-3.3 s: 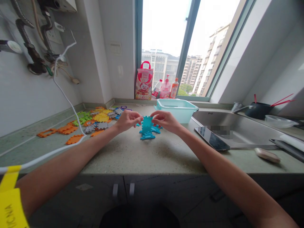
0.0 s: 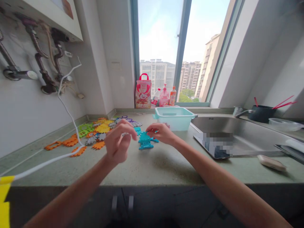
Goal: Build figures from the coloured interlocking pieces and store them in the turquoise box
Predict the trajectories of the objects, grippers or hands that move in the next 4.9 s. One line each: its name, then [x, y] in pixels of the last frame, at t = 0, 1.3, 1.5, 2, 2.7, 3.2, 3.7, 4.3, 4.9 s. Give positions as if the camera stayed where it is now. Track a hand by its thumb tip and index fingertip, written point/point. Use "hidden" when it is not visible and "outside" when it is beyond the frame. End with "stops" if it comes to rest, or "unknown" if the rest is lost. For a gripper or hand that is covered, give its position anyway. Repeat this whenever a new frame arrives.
left hand: [131, 135]/[137, 139] [138, 144]/[139, 142] [138, 143]/[139, 143] [138, 144]/[140, 143] [133, 133]/[137, 131] [134, 133]/[133, 127] [143, 139]/[146, 127] [136, 138]/[143, 134] [137, 141]/[144, 137]
right hand: [148, 134]/[146, 134] [150, 140]/[150, 135] [150, 142]/[151, 138] [148, 140]/[149, 137] [147, 138]/[147, 132] [153, 127]/[152, 125] [148, 129]/[146, 127] [147, 136]/[145, 136] [148, 136]/[145, 137]

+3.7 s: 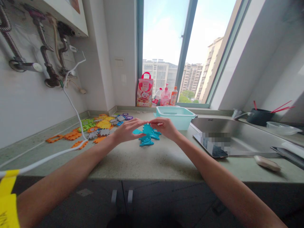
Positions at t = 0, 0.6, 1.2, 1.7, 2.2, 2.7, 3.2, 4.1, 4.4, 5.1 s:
small teal interlocking tile: [137, 132] [137, 132] [137, 132] [137, 132] [136, 132] [134, 132] [134, 131] [144, 133] [143, 134] hidden
left hand: [144, 135]/[148, 124] [137, 134]/[144, 131] [138, 138]/[144, 134] [138, 139]/[145, 134] [139, 139]/[135, 139] [137, 139]/[135, 140] [134, 135]/[131, 131] [136, 132]/[140, 129] [136, 140]/[139, 139] [138, 142]/[137, 140]
right hand: [150, 125]/[148, 124] [148, 133]/[146, 133] [149, 133]/[146, 134] [148, 134]/[146, 134] [152, 136]/[154, 138] [152, 137]/[153, 139] [152, 130]/[156, 134] [149, 130]/[148, 130] [148, 134]/[146, 134] [149, 137]/[152, 138]

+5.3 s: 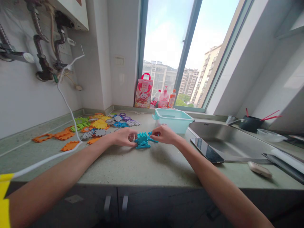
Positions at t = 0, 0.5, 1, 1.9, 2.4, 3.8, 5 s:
stack of teal interlocking pieces: [143, 140] [143, 138] [143, 138] [138, 132] [140, 135] [141, 133] [163, 114]
left hand: [135, 145]/[135, 141] [145, 146]/[138, 140] [145, 144]/[138, 141] [143, 140]/[138, 133] [137, 140]/[140, 126] [141, 140]/[141, 131] [136, 129]/[137, 127]
right hand: [150, 136]/[156, 140] [147, 143]/[146, 127] [153, 129]/[150, 126] [147, 138]/[144, 138] [148, 140]/[144, 134] [144, 141]/[143, 133] [167, 119]/[169, 118]

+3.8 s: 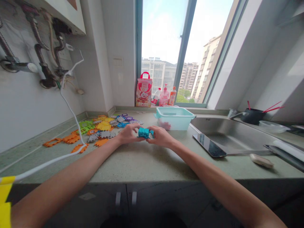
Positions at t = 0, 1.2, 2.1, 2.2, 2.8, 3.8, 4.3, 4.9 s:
stack of teal interlocking pieces: [144, 133] [164, 112] hidden hidden hidden hidden hidden hidden
flat teal interlocking frame pieces: [155, 134] [155, 134] [155, 134] [155, 134] [154, 132] [145, 135] stops
left hand: [144, 139]/[145, 130] [139, 129]/[140, 127] [140, 129]/[140, 128] [140, 129]/[140, 128] [141, 129]/[141, 128] [143, 141]/[144, 134] stops
right hand: [148, 140]/[146, 133] [168, 117]/[170, 116] [171, 114]/[173, 114] [171, 112]/[172, 112] [149, 136]/[156, 129] [149, 141]/[144, 124] [149, 139]/[143, 127] [148, 139]/[143, 126]

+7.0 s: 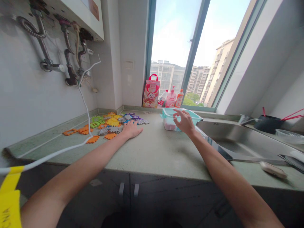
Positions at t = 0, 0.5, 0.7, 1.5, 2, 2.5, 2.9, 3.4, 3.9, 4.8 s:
small grey interlocking tile: hidden hidden hidden [128, 127] [129, 127] [147, 130] [147, 130] [147, 130] [147, 130] hidden
bunch of grey interlocking pieces: [109, 130] [109, 130] [109, 130] [109, 130] [109, 130] [109, 130] [109, 130] [134, 133] [137, 139] [146, 137]
solid orange interlocking tile: [110, 136] [110, 136] [110, 136] [110, 136] [110, 136] [110, 136] [110, 136] [123, 140] [124, 143] [113, 137]
left hand: [142, 129]/[138, 124] [127, 119]/[122, 115] [121, 119]/[111, 118] [121, 118]/[111, 118] [134, 117]/[127, 110] [142, 139]/[139, 126] [116, 138]/[110, 126] [128, 146]/[132, 135] [134, 128]/[139, 125] [119, 133]/[119, 128]
right hand: [175, 117]/[173, 110] [177, 117]/[173, 113] [179, 117]/[175, 113] [180, 117]/[176, 113] [179, 117]/[175, 114] [178, 117]/[173, 113] [177, 118]/[172, 114] [176, 119]/[171, 117] [156, 131]/[150, 126] [143, 139]/[141, 135]

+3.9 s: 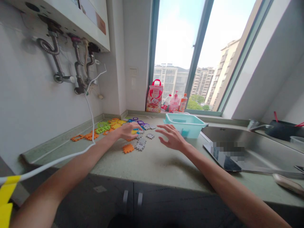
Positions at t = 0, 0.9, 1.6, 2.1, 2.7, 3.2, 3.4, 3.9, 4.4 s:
bunch of grey interlocking pieces: [141, 144] [150, 143] [151, 144] [151, 143] [151, 145] [152, 143] [150, 143] stops
solid orange interlocking tile: [128, 149] [118, 142] stops
left hand: [138, 133]/[143, 131] [124, 138]/[123, 133] [127, 121]/[126, 120] [135, 123]/[135, 120] [128, 122]/[126, 122] [146, 122]/[149, 122] [151, 131]/[151, 131] [139, 127]/[140, 121] [136, 121]/[137, 119]
right hand: [160, 137]/[154, 132] [147, 145]/[145, 141] [149, 143]/[146, 139] [148, 143]/[146, 137] [148, 146]/[144, 139] [149, 141]/[150, 129] [150, 140]/[150, 132] [151, 140]/[150, 138] [151, 140]/[150, 137]

